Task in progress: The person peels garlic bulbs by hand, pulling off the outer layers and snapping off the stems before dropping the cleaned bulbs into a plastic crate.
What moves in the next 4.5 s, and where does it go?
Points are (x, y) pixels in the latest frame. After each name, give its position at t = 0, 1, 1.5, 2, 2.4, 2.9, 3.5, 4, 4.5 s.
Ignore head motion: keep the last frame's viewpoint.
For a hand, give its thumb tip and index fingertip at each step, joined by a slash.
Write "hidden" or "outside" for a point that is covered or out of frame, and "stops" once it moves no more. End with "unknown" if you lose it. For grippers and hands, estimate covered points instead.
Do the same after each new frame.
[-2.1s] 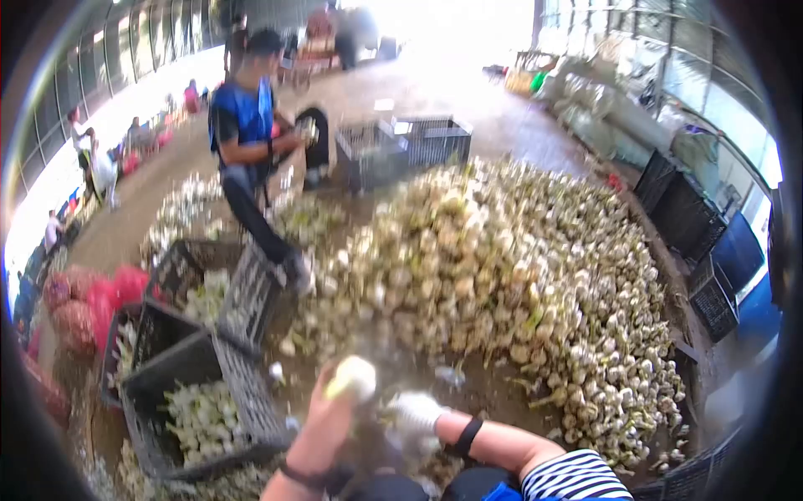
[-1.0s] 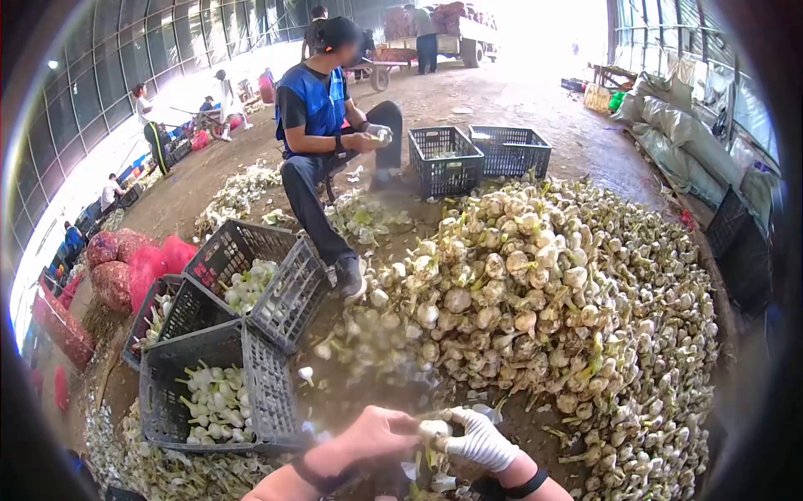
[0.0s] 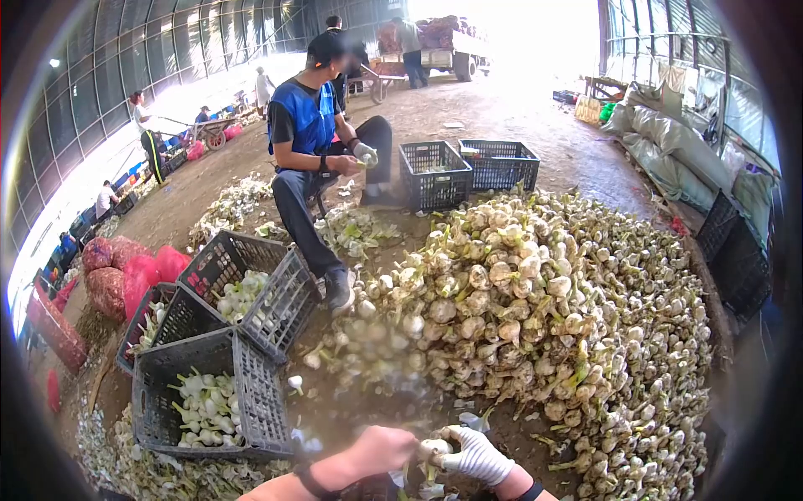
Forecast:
garlic bulb: (434, 452) (428, 453) (428, 404) (418, 421) (423, 431) (428, 430) (422, 429) (417, 427) (413, 421)
left hand: (411, 449)/(413, 443) (413, 452)/(417, 442) (426, 413)/(421, 383) (429, 436)/(422, 400) (412, 420)/(428, 411) (428, 437)/(428, 411) (419, 439)/(418, 406) (406, 424)/(418, 405) (394, 411)/(410, 400)
right hand: (432, 456)/(432, 442) (429, 455)/(424, 441) (444, 416)/(445, 404) (436, 434)/(439, 422) (442, 425)/(441, 418) (450, 422)/(441, 424) (458, 415)/(455, 417) (445, 413)/(430, 414) (450, 411)/(444, 410)

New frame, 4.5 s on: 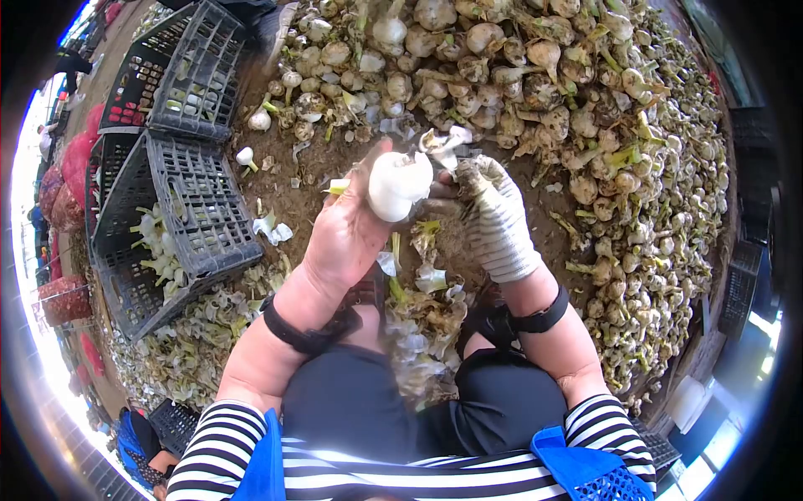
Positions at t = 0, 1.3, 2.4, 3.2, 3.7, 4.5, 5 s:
garlic bulb: (398, 185) (122, 217) hidden hidden hidden hidden hidden
garlic bulb: hidden (563, 116) (418, 235) (430, 222) (429, 193) (405, 225) (344, 189)
left hand: (360, 169)/(390, 145) (178, 189)/(226, 150) (404, 230)/(427, 205) (447, 240)/(432, 192) (423, 202)/(418, 180) (388, 206)/(413, 185) (331, 174)/(371, 161)
right hand: (466, 166)/(453, 163) (536, 131)/(566, 111) (454, 204)/(452, 162) (451, 230)/(443, 180) (463, 185)/(467, 147) (473, 168)/(462, 166) (418, 238)/(412, 216)

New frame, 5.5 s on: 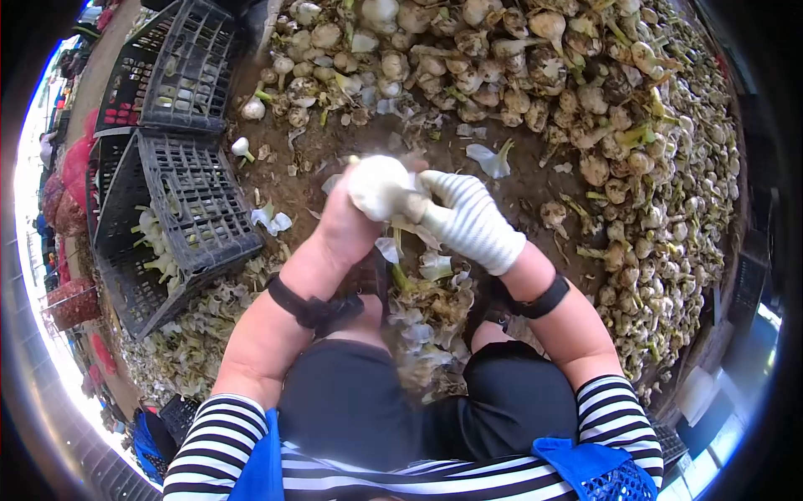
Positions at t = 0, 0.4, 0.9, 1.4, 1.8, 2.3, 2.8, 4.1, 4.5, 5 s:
garlic bulb: (379, 187) (316, 134) hidden hidden hidden hidden hidden hidden hidden hidden
garlic bulb: (553, 214) (553, 214) (532, 202) (416, 188) (413, 183) (405, 196) (413, 193) (428, 167) (431, 181) (427, 189)
left hand: (355, 158)/(401, 155) (290, 113)/(330, 109) (424, 173)/(418, 153) (437, 222)/(421, 160) (430, 220)/(415, 161) (427, 217)/(415, 169) (438, 215)/(417, 169) (446, 204)/(414, 137) (426, 195)/(431, 157) (409, 176)/(432, 159)
right hand: (404, 211)/(403, 210) (430, 240)/(430, 225) (528, 219)/(541, 197) (437, 181)/(441, 156) (453, 198)/(441, 173) (435, 215)/(418, 177) (429, 220)/(427, 172) (459, 174)/(448, 165) (467, 190)/(441, 181) (456, 176)/(436, 154)

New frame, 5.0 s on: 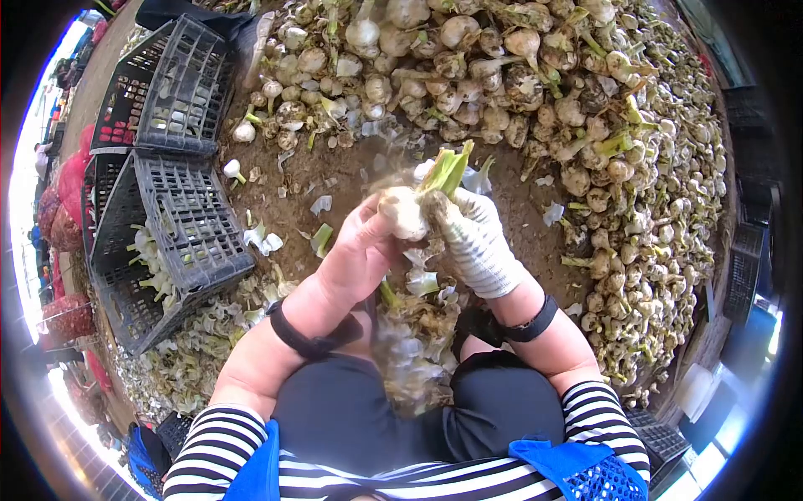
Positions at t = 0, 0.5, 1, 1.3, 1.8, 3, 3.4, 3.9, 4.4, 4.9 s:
garlic bulb: (401, 212) (403, 196) (398, 212) (397, 193) (408, 212) (382, 191) (186, 186) hidden hidden hidden
garlic bulb: hidden hidden hidden hidden hidden hidden hidden (498, 121) (408, 218) (408, 224)
left hand: (386, 200)/(409, 182) (405, 206)/(394, 177) (393, 234)/(397, 174) (398, 226)/(390, 159) (408, 241)/(406, 175) (354, 192)/(364, 160) (173, 220)/(209, 155) (394, 185)/(385, 159) (435, 254)/(420, 207) (422, 253)/(416, 209)
right hand: (429, 199)/(412, 178) (439, 200)/(438, 192) (460, 171)/(465, 149) (432, 208)/(435, 183) (439, 206)/(443, 205) (436, 162)/(430, 146) (420, 201)/(425, 205) (483, 128)/(496, 125) (413, 197)/(413, 192) (425, 247)/(417, 222)

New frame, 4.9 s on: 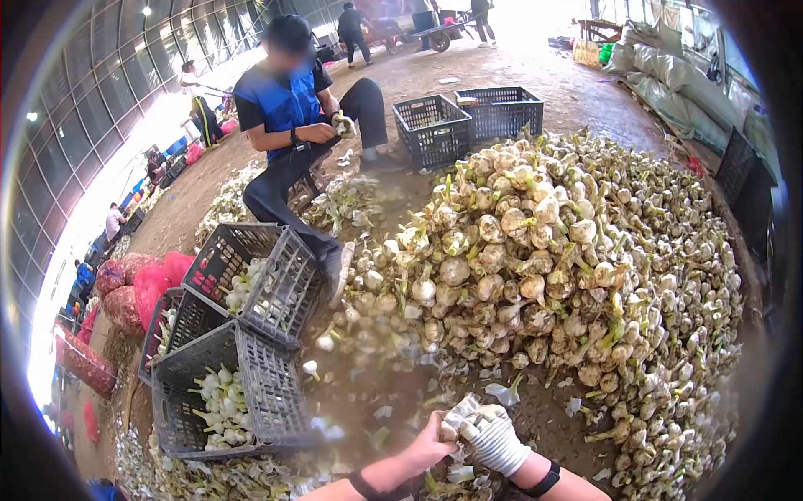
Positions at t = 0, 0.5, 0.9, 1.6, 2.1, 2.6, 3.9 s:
garlic bulb: (449, 427) (449, 427) (443, 405) (446, 412) (444, 412) (438, 417) hidden
left hand: (458, 445)/(456, 417) (456, 439)/(450, 414) (451, 417)/(437, 393) (425, 406)/(450, 407) (452, 423)/(451, 397) (426, 402)/(446, 393) (319, 386)/(351, 386)
right hand: (460, 441)/(455, 425) (458, 436)/(456, 422) (481, 395)/(484, 371) (466, 405)/(460, 402) (465, 412)/(463, 405) (455, 418)/(455, 413) (545, 368)/(560, 364)

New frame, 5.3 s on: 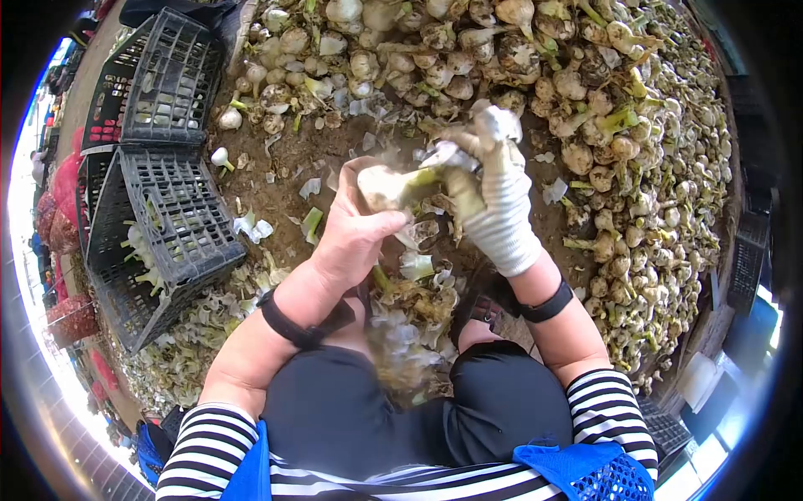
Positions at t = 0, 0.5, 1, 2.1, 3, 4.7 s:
garlic bulb: (381, 188) (383, 195) (380, 179) (347, 158) (310, 145) hidden
garlic bulb: (486, 113) (486, 113) (486, 113) (486, 113) (486, 113) (388, 198)
left hand: (407, 222)/(383, 160) (403, 224)/(388, 163) (399, 194)/(379, 159) (304, 162)/(319, 147) (245, 156)/(270, 134) (402, 231)/(401, 176)
right hand: (444, 174)/(446, 140) (409, 208)/(388, 171) (411, 156)/(406, 139) (415, 187)/(419, 162) (395, 140)/(384, 143) (398, 191)/(393, 159)

